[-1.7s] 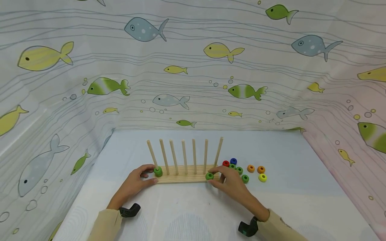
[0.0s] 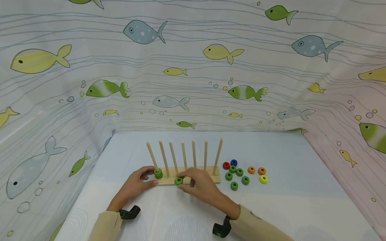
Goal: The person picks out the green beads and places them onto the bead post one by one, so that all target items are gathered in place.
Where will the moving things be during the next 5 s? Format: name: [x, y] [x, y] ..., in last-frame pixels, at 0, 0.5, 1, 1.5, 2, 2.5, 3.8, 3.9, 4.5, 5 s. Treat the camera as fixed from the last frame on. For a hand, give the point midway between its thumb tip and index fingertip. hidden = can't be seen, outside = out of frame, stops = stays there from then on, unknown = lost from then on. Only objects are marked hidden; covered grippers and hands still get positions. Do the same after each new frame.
green wooden bead: [179, 181] [171, 179] [165, 175] [157, 170] [151, 161] [147, 152] [150, 146] [157, 169] stops
right hand: [173, 183] [167, 181] [161, 177] [153, 170] [147, 162] [144, 152] [142, 143] [142, 144] [149, 154] [160, 162]

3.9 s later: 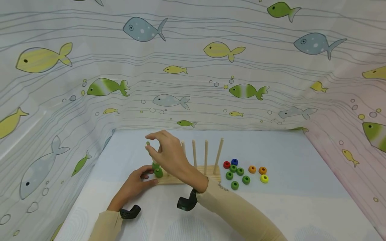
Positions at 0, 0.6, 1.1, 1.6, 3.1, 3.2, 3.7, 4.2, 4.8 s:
right hand: [142, 143] [149, 154] [160, 162] [171, 168] [210, 178] [212, 178] [225, 180] [235, 180] [244, 180]

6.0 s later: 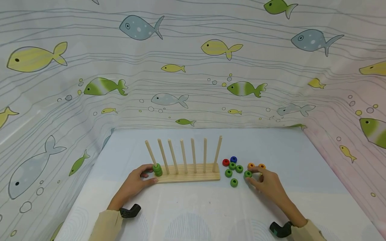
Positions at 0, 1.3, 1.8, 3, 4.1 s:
green wooden bead: [248, 175] [238, 176] [232, 175] [219, 175] [207, 176]
right hand: [245, 176] [235, 178] [229, 179] [215, 178] [204, 178]

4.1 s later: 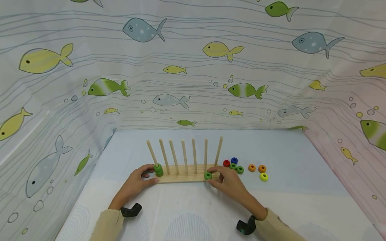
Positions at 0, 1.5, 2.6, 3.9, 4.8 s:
green wooden bead: [208, 176] [180, 176] [160, 170] [148, 145] [147, 140]
right hand: [204, 179] [175, 178] [156, 172] [143, 146] [143, 140]

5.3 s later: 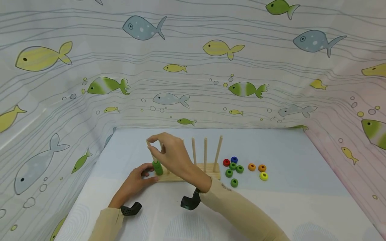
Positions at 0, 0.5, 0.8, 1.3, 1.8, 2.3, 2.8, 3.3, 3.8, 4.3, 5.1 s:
right hand: [144, 145] [154, 152] [159, 156] [168, 159] [178, 164] [189, 169] [200, 174] [210, 177] [220, 181] [227, 184] [230, 184]

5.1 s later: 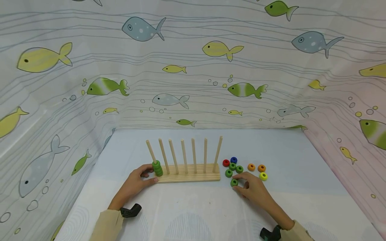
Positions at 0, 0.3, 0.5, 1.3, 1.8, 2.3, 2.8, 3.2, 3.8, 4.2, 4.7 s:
green wooden bead: [234, 183] [235, 183] [236, 183] [233, 181] [231, 178] [226, 178] [222, 178] [216, 178] [209, 177] [203, 177] [192, 176]
right hand: [230, 185] [231, 185] [232, 184] [229, 183] [226, 181] [223, 181] [218, 181] [212, 180] [205, 180] [198, 180] [188, 177]

